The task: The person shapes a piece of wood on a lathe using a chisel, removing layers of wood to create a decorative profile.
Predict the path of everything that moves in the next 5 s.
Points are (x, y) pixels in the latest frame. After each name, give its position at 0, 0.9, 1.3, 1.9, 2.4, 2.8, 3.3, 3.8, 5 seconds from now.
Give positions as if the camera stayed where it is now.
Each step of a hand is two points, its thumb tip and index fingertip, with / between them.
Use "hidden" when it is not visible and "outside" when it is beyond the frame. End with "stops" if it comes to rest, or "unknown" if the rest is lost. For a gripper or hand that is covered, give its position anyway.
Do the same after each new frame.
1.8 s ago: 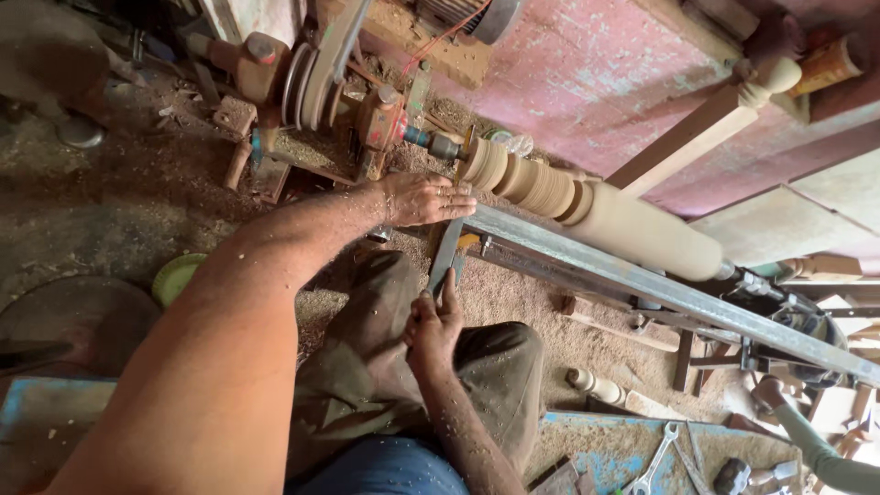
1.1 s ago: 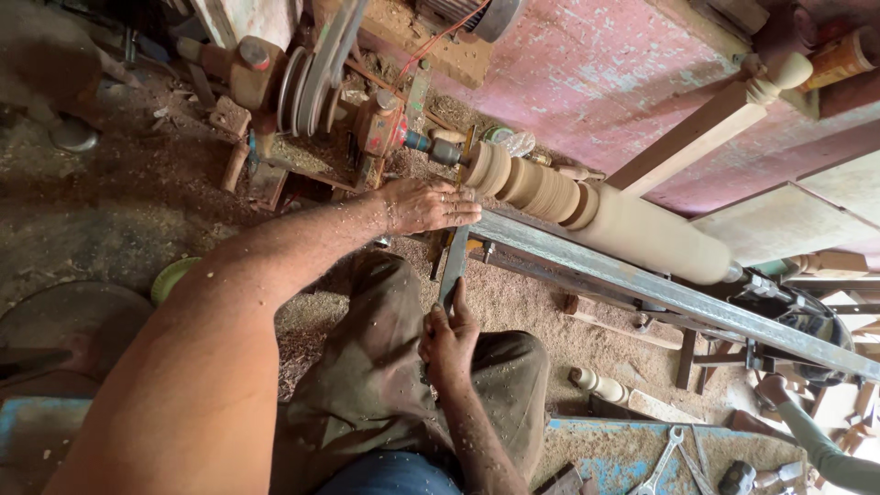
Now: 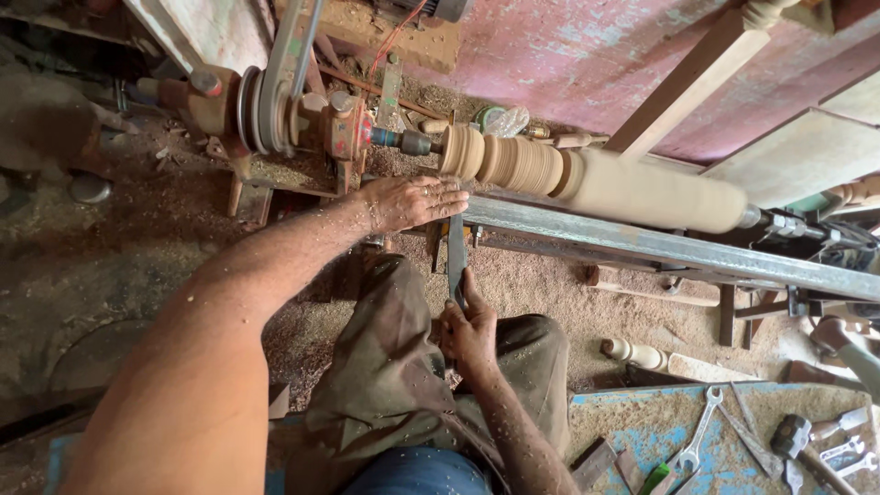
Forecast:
pointed grey steel chisel: (457, 258) (444, 252) (458, 250) (437, 250) (458, 252) (442, 254) (438, 255) (436, 249) (445, 242)
left hand: (425, 197)/(464, 202) (424, 199)/(459, 202) (428, 196)/(462, 197) (423, 200)/(450, 198) (427, 196)/(453, 195) (429, 203)/(453, 200) (429, 202)/(454, 198) (420, 203)/(450, 195) (414, 201)/(450, 185)
right hand: (448, 306)/(467, 268) (431, 303)/(456, 269) (461, 303)/(467, 267) (423, 303)/(445, 268) (464, 299)/(471, 262) (435, 306)/(454, 272) (423, 302)/(447, 269) (424, 300)/(445, 266) (445, 293)/(460, 255)

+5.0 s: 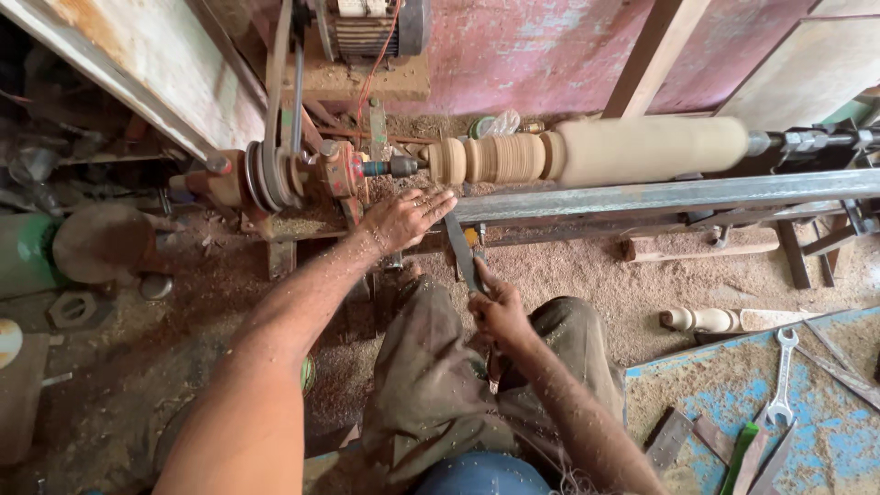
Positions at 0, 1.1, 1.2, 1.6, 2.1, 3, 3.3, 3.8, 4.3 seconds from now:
pointed grey steel chisel: (461, 250) (466, 259) (466, 267) (467, 259) (472, 264) (505, 269) (506, 268) (516, 258) (510, 257)
left hand: (424, 221)/(452, 198) (433, 223)/(461, 215) (435, 222)/(460, 212) (432, 217)/(463, 211) (440, 217)/(474, 213) (464, 228)/(507, 222) (463, 218)/(508, 220) (460, 222)/(509, 218) (466, 224)/(506, 214)
right hand: (471, 296)/(477, 259) (476, 309)/(483, 269) (473, 310)/(483, 273) (479, 303)/(487, 269) (470, 311)/(486, 275) (502, 311)/(517, 276) (506, 313)/(517, 281) (528, 301)/(533, 266) (531, 310)/(534, 281)

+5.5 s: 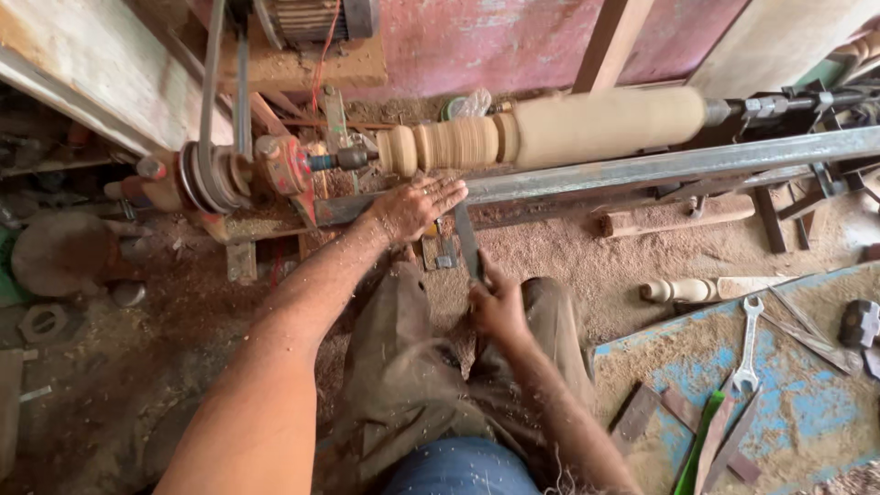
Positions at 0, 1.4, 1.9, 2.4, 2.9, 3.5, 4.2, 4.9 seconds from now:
pointed grey steel chisel: (466, 241) (447, 248) (480, 241) (443, 246) (472, 243) (473, 246) (463, 243) (461, 247)
left hand: (429, 210)/(466, 194) (428, 204)/(462, 189) (435, 210)/(468, 192) (431, 211)/(463, 190) (437, 214)/(470, 191) (441, 215)/(458, 194) (441, 213)/(461, 192) (436, 227)/(457, 195)
right hand: (471, 290)/(481, 253) (439, 294)/(459, 258) (498, 285)/(496, 246) (430, 288)/(453, 256) (477, 290)/(484, 252) (484, 289)/(487, 253) (469, 292)/(476, 254) (464, 292)/(475, 257)

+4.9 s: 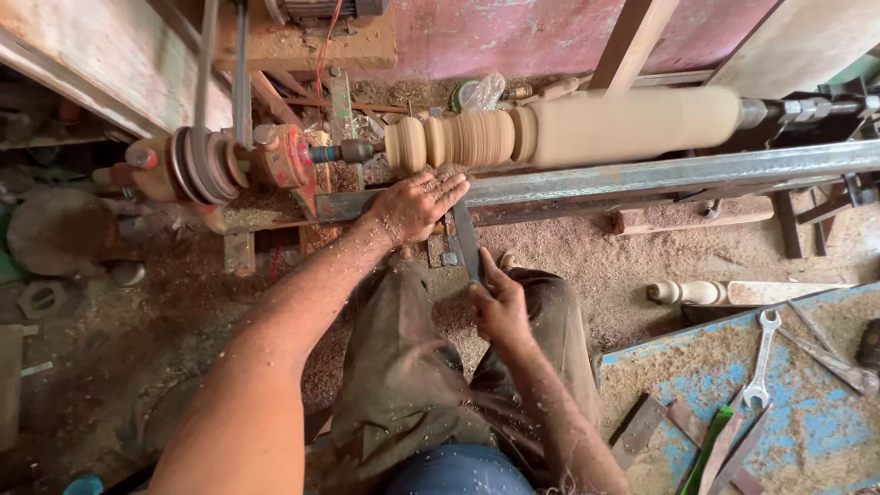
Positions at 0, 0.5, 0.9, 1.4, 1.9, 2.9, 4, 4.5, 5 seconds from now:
pointed grey steel chisel: (466, 241) (484, 238) (474, 241) (473, 239) (481, 242) (477, 242) (482, 245) (464, 239) (478, 236)
left hand: (440, 218)/(464, 186) (440, 208)/(462, 190) (436, 210)/(460, 187) (441, 212)/(458, 194) (442, 211)/(459, 189) (444, 200)/(478, 191) (441, 206)/(480, 191) (438, 220)/(472, 189) (450, 198)/(479, 177)
right hand: (468, 289)/(480, 252) (511, 285)/(505, 244) (488, 289)/(490, 249) (492, 275)/(491, 234) (500, 285)/(494, 248) (480, 298)/(492, 260) (486, 300)/(494, 258) (456, 292)/(473, 252) (478, 288)/(489, 247)

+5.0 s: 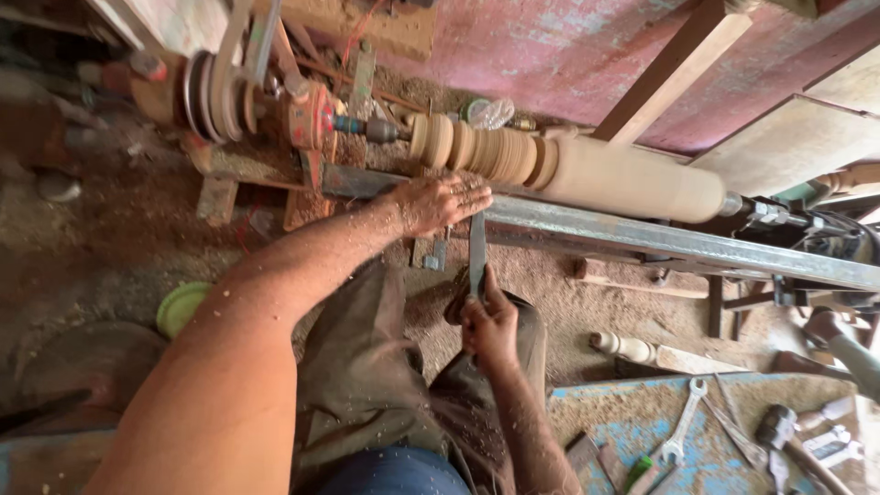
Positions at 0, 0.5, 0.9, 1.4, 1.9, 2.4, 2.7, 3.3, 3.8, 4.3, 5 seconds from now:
pointed grey steel chisel: (477, 252) (461, 255) (463, 250) (480, 248) (494, 240) (558, 397) (574, 410) outside outside outside outside
wide dark flat chisel: hidden hidden hidden hidden hidden hidden hidden outside outside outside (478, 360)
left hand: (458, 209)/(492, 197) (447, 215)/(487, 197) (452, 212)/(492, 200) (446, 212)/(490, 197) (445, 215)/(485, 190) (375, 291)/(359, 270) (354, 340)/(335, 314) (397, 373)/(397, 363) (433, 386)/(439, 371) (483, 440)/(494, 417) (450, 290)/(500, 298)
right hand: (467, 300)/(485, 264) (442, 293)/(469, 263) (443, 294)/(471, 263) (477, 299)/(492, 260) (509, 284)/(512, 245) (547, 428)/(555, 410) (554, 433)/(562, 449) outside outside outside (456, 409)/(490, 369)

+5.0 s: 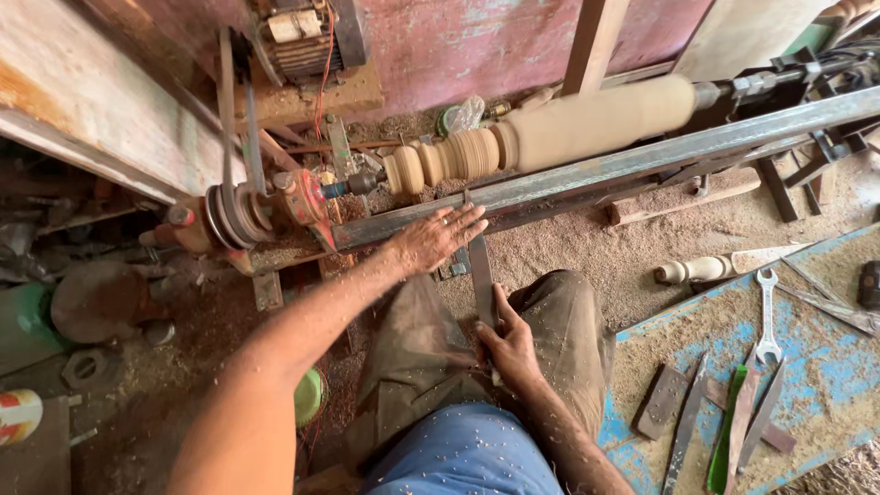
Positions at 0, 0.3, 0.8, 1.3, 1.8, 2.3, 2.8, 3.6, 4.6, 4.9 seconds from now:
wide dark flat chisel: (481, 279) (483, 265) (501, 256) (491, 267) (492, 257) (507, 251) (518, 237) (484, 252) (479, 252) (469, 254)
left hand: (444, 235)/(485, 222) (441, 225)/(487, 214) (443, 227)/(488, 207) (443, 223)/(487, 206) (441, 218)/(488, 203) (441, 220)/(486, 202) (443, 219)/(484, 197) (451, 212)/(482, 194) (447, 214)/(474, 189) (447, 217)/(472, 192)
right hand: (477, 326)/(498, 284) (478, 316)/(497, 283) (509, 308)/(518, 270) (489, 318)/(508, 277) (494, 311)/(510, 271) (525, 306)/(530, 268) (547, 281)/(541, 243) (481, 304)/(500, 264) (482, 303)/(496, 261) (468, 308)/(488, 268)

